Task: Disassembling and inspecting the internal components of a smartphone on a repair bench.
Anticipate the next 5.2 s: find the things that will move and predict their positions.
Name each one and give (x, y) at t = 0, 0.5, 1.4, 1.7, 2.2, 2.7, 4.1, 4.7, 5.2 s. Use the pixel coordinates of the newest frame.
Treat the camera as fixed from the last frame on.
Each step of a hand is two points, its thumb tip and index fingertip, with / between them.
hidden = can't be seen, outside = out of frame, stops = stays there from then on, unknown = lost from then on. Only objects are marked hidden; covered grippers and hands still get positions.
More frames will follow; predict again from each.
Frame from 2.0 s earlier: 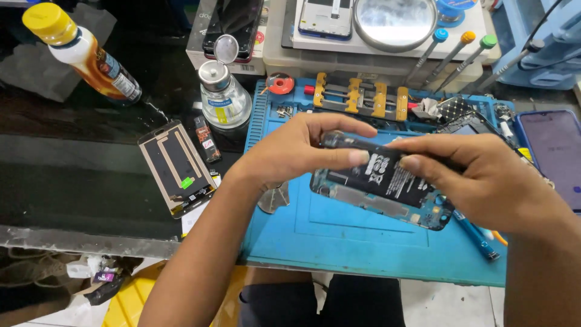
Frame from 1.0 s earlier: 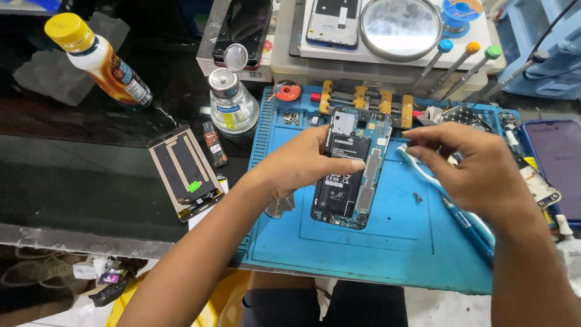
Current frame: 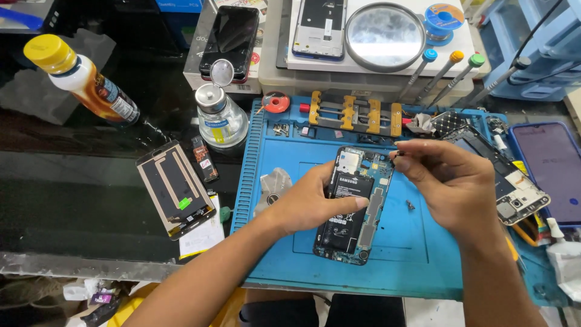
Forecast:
opened Samsung phone with exposed battery: (354, 205) (358, 210) (326, 182) (329, 183) (362, 191) (362, 193) (363, 194) (360, 192) (342, 172)
small black camera module: (396, 155) (409, 156) (425, 150) (423, 150) (430, 152) (423, 153) (418, 156) (417, 156) (400, 166)
left hand: (366, 201)/(370, 178) (368, 210)/(372, 189) (334, 155)/(352, 190) (336, 156)/(358, 189) (363, 186)/(367, 161) (365, 188)/(368, 162) (366, 190)/(370, 163) (362, 184)/(366, 158) (340, 160)/(339, 140)
right hand: (397, 165)/(398, 148) (412, 159)/(413, 147) (434, 151)/(433, 139) (433, 153)/(432, 143) (437, 153)/(435, 142) (420, 162)/(427, 141) (426, 158)/(425, 142) (413, 165)/(418, 144) (407, 169)/(400, 154)

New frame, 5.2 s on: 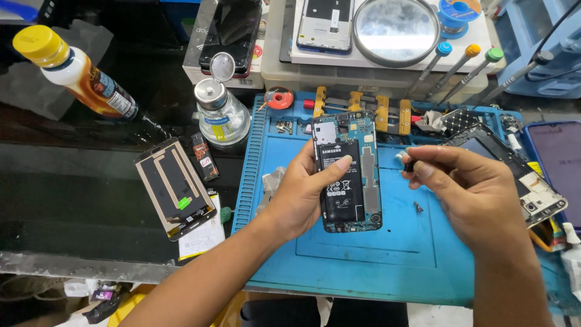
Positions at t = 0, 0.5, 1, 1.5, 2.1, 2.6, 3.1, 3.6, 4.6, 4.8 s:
opened Samsung phone with exposed battery: (348, 172) (347, 173) (358, 181) (364, 190) (370, 194) (374, 199) (373, 200) (366, 191) (330, 160) (331, 162)
small black camera module: (409, 166) (402, 169) (412, 176) (427, 158) (413, 150) (416, 154) (419, 158) (423, 163) (393, 215) (392, 215)
left hand: (346, 160)/(345, 138) (348, 161)/(349, 138) (359, 177)/(362, 149) (365, 185)/(371, 153) (369, 192)/(375, 160) (369, 193)/(379, 164) (368, 194)/(379, 165) (365, 187)/(373, 157) (328, 145)/(329, 126) (330, 147)/(332, 128)
right hand: (417, 170)/(409, 153) (415, 172)/(401, 157) (404, 192)/(409, 167) (429, 168)/(427, 145) (435, 161)/(413, 148) (409, 184)/(405, 193) (432, 170)/(415, 149) (432, 171)/(419, 141) (395, 216)/(385, 210) (393, 215)/(384, 207)

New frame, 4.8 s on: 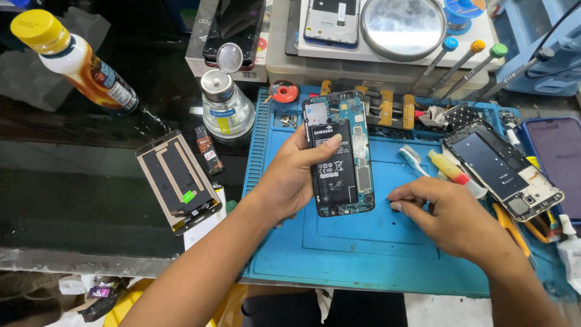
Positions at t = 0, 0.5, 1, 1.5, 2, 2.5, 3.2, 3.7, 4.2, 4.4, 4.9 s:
opened Samsung phone with exposed battery: (338, 154) (348, 162) (352, 165) (337, 150) (328, 141) (321, 135) (301, 121) (332, 154) (360, 198) stops
blue precision knife: hidden hidden hidden hidden hidden (475, 232) (475, 232) (467, 225) (448, 209) (427, 201) (425, 188)
left hand: (338, 139)/(339, 121) (347, 148)/(350, 130) (352, 155)/(357, 137) (336, 139)/(338, 120) (325, 130)/(324, 113) (316, 124)/(314, 106) (292, 108)/(288, 94) (333, 135)/(335, 124) (370, 194)/(383, 135) stops
right hand: (396, 208)/(387, 201) (408, 194)/(399, 182) (409, 190)/(401, 176) (431, 201)/(427, 192) (422, 211)/(418, 198) (487, 207)/(482, 193) (484, 215)/(480, 204) (467, 244)/(477, 221) (461, 233)/(459, 200) (429, 213)/(429, 193) (428, 200)/(432, 180)

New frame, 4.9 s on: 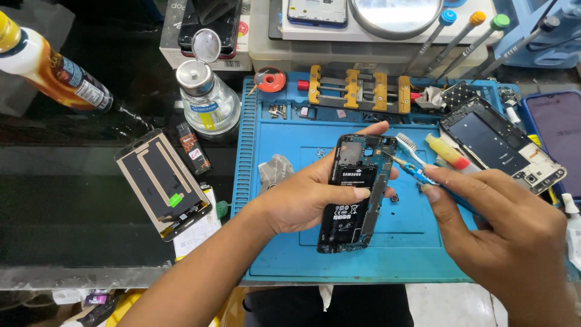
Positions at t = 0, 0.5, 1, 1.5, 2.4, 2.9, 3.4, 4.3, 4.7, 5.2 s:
opened Samsung phone with exposed battery: (357, 193) (356, 194) (355, 193) (353, 194) (352, 193) (350, 191) (327, 157) (326, 151) stops
blue precision knife: (425, 178) (423, 176) (416, 170) (400, 153) (390, 147) (393, 143) (412, 190) (423, 239) (402, 222) (404, 218)
left hand: (368, 190)/(382, 125) (368, 193)/(381, 125) (367, 189)/(378, 124) (365, 190)/(374, 125) (364, 188)/(371, 124) (361, 187)/(369, 122) (336, 147)/(328, 84) (331, 140)/(323, 85) stops
right hand: (428, 191)/(432, 169) (426, 181)/(426, 162) (422, 184)/(423, 159) (414, 159)/(412, 156) (401, 153)/(457, 157) (421, 139)/(431, 159) (447, 215)/(413, 186) (421, 262)/(407, 215) (404, 243)/(396, 210) (409, 241)/(401, 207)

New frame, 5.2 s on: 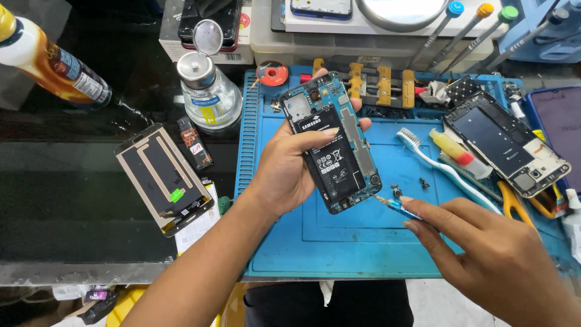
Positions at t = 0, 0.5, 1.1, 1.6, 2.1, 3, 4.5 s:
blue precision knife: (410, 213) (407, 212) (409, 202) (400, 193) (389, 194) (379, 182) (439, 179)
left hand: (335, 132)/(330, 78) (334, 133)/(331, 80) (336, 133)/(328, 74) (337, 135)/(328, 75) (343, 137)/(333, 76) (339, 137)/(327, 79) (332, 129)/(316, 70)
right hand: (415, 236)/(407, 202) (409, 230)/(402, 202) (413, 225)/(407, 193) (415, 221)/(404, 189) (410, 223)/(396, 192) (420, 181)/(418, 202) (429, 195)/(430, 171)

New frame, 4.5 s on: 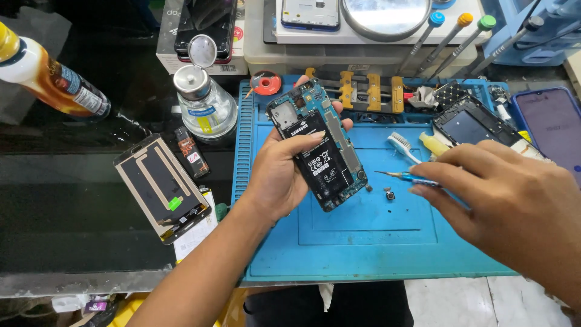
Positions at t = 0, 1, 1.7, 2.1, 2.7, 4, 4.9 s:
opened Samsung phone with exposed battery: (317, 144) (323, 137) (327, 140) (325, 141) (314, 132) stops
blue precision knife: (421, 181) (465, 220) stops
left hand: (322, 135)/(306, 79) (314, 122)/(323, 110) (323, 128)/(329, 115) (317, 124)/(324, 115) (302, 121)/(306, 107) (293, 118)/(291, 97) (294, 119)/(296, 100)
right hand: (419, 196)/(419, 173) (366, 183)/(382, 164) (370, 168)/(375, 178) (375, 166)/(374, 163) (353, 186)/(360, 177) (348, 186)/(353, 177) (350, 187)/(354, 180)

